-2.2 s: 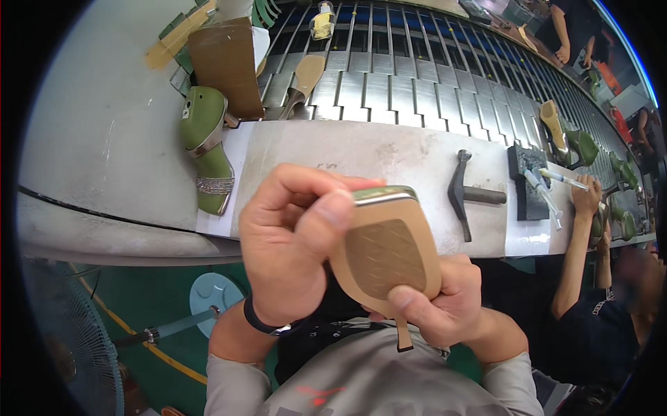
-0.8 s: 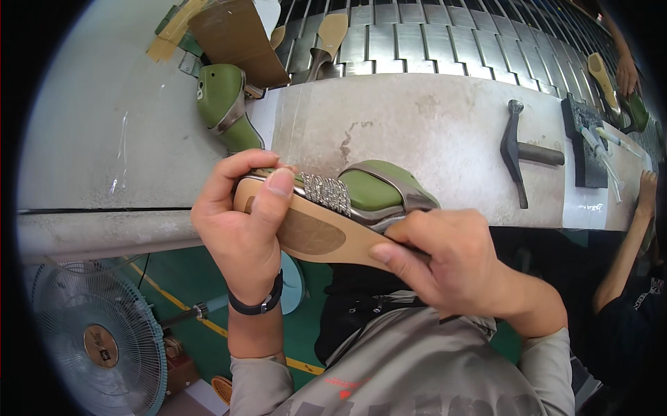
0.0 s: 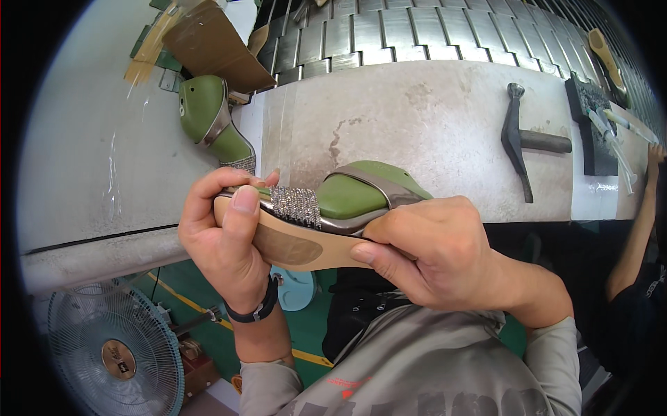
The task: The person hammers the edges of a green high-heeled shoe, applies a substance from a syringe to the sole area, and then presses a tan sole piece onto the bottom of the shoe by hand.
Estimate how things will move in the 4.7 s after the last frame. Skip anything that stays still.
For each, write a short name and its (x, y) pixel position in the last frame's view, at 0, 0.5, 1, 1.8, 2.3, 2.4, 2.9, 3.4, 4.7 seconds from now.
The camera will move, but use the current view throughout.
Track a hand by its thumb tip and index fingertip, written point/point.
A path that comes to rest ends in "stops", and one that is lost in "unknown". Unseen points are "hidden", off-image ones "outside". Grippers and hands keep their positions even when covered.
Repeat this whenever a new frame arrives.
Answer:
green high-heeled shoe with tan sole: (339, 213) (454, 191) (407, 202) (384, 206) (414, 182) (417, 178) (429, 176) (433, 178) (432, 165)
left hand: (244, 187)/(242, 171) (259, 72)/(367, 51) (327, 120)/(394, 128) unknown
right hand: (363, 247)/(384, 241) (476, 166)/(465, 48) (457, 238)/(471, 169) (406, 215)/(397, 192) (414, 138)/(409, 113) (420, 140)/(423, 107) (415, 142)/(449, 158) (420, 144)/(456, 156) (423, 156)/(435, 152)

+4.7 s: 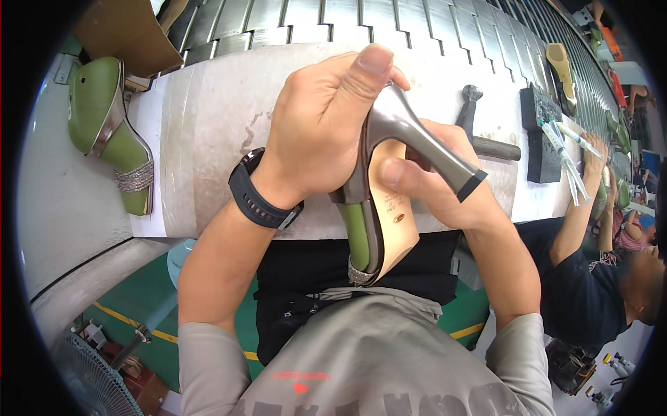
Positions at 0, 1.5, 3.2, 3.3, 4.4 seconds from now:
green high-heeled shoe with tan sole: (380, 182) (335, 200) (358, 177) (357, 178) (368, 177)
left hand: (376, 47)/(399, 89) (326, 242)/(300, 201) (327, 215)/(317, 215) (328, 215)/(318, 215) (361, 201)/(352, 116)
right hand: (371, 172)/(379, 160) (344, 210)/(369, 199) (365, 211)/(389, 209) (366, 212)/(390, 212) (479, 150)/(485, 118)

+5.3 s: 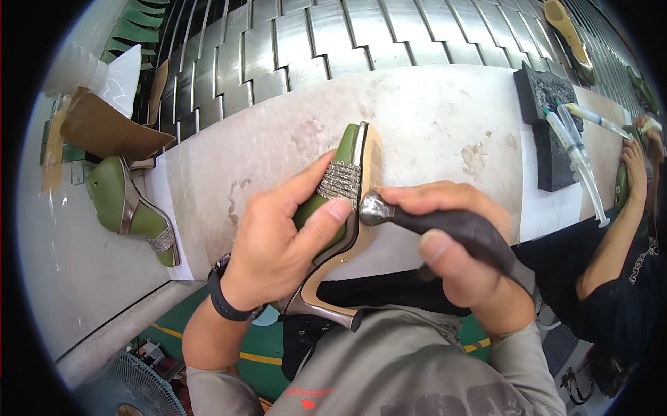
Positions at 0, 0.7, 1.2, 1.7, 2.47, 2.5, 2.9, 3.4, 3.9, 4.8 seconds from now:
green high-heeled shoe with tan sole: (331, 224) (333, 225) (333, 235) (334, 236) (334, 229) (331, 231) (312, 241) (321, 234) (319, 236) (342, 220)
dark cobbler's hammer: (459, 234) (453, 97) (421, 291) (380, 323) (352, 348) (348, 348) (378, 329) (356, 335) (354, 337) (455, 207)
left hand: (342, 200)/(335, 153) (370, 229)/(330, 148) (347, 184)/(352, 147) (349, 193)/(346, 153) (356, 211)/(336, 153) (355, 210)/(333, 151) (321, 288)/(284, 191) (319, 282)/(298, 191) (319, 283)/(294, 193) (369, 226)/(341, 155)
right hand: (418, 238)/(407, 197) (394, 98)/(386, 95) (393, 264)/(385, 223) (363, 290)/(360, 273) (334, 317)/(317, 296) (332, 316)/(314, 296) (361, 298)/(356, 280) (351, 298)/(338, 274) (348, 319)/(328, 292) (407, 199)/(402, 169)

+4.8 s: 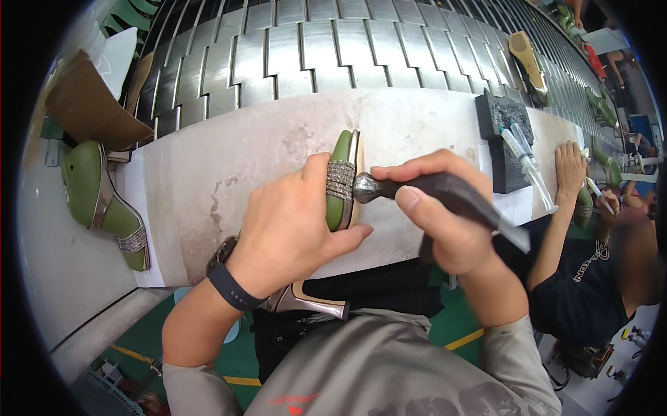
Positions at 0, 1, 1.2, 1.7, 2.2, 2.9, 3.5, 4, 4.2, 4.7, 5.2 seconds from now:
green high-heeled shoe with tan sole: (328, 218) (292, 240) (309, 258) (283, 286) (285, 286) (261, 231) (258, 229) (257, 228) (261, 226) (258, 229) (265, 237)
dark cobbler's hammer: (440, 196) (427, 184) (539, 376) (510, 397) (488, 401) (398, 277) (385, 303) (380, 350) (379, 358) (384, 339) (390, 252)
left hand: (352, 224)/(330, 160) (338, 255)/(316, 139) (377, 265)/(363, 156) (370, 299)/(384, 270) (369, 322)/(369, 313) (330, 273)/(277, 257) (317, 273)/(286, 257) (312, 269)/(285, 255) (329, 273)/(286, 254) (310, 267)/(287, 251) (292, 291)/(279, 280)
right hand: (399, 192)/(394, 169) (390, 170)/(382, 158) (478, 388)/(518, 339) outside/(444, 362) outside/(416, 369) (369, 282)/(359, 257) (347, 306)/(336, 279) (340, 338)/(330, 319) (343, 356)/(338, 337) (348, 330)/(337, 306) (368, 255)/(351, 238)

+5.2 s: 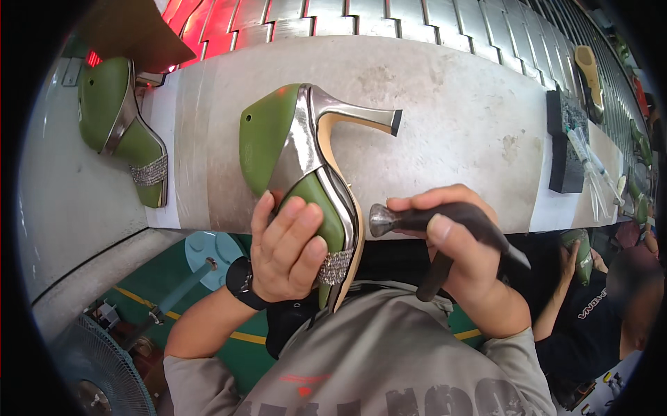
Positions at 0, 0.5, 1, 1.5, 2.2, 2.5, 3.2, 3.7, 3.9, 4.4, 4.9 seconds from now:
dark cobbler's hammer: (453, 224) (438, 228) (437, 234) (430, 233) (424, 222) (421, 273) (435, 220) (413, 170) (395, 147) (436, 138) (403, 126)
left hand: (328, 250)/(320, 235) (323, 225)/(323, 206) (334, 227)/(339, 210) (332, 237)/(339, 217) (330, 225)/(328, 206) (323, 218)/(323, 196) (323, 218)/(317, 195) (329, 231)/(323, 206) (329, 231)/(325, 205) (306, 230)/(293, 146) (318, 213)/(291, 114)
right hand: (431, 222)/(412, 200) (422, 237)/(407, 212) (430, 255)/(414, 216) (433, 260)/(416, 218) (405, 246)/(392, 199) (412, 288)/(409, 242) (423, 229)/(414, 187) (381, 200)/(371, 177) (353, 172)/(357, 158) (480, 78)/(434, 93) (437, 81)/(420, 96)

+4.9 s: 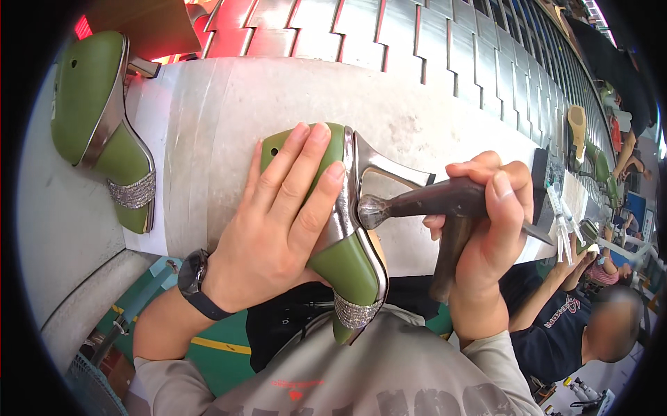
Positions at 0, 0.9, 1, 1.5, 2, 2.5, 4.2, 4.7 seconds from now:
green high-heeled shoe with tan sole: (333, 224) (333, 223) (333, 226) (347, 222) (348, 225) (374, 222) (554, 61) (537, 66)
dark cobbler's hammer: (459, 201) (455, 175) (458, 202) (495, 237) (533, 292) (491, 321) (494, 195) (494, 195)
left hand: (334, 250)/(344, 158) (333, 244)/(342, 152) (333, 244)/(341, 152) (350, 247)/(406, 211) (352, 254)/(396, 222) (367, 242)/(417, 217) (419, 221)/(412, 178) (317, 167)/(297, 121)
right hand: (499, 173)/(478, 177) (464, 131)/(451, 150) (486, 166)/(468, 178) (533, 216)/(501, 214) (573, 304)/(548, 285) (540, 338)/(523, 316) (544, 70)/(543, 59) (498, 94)/(523, 75)

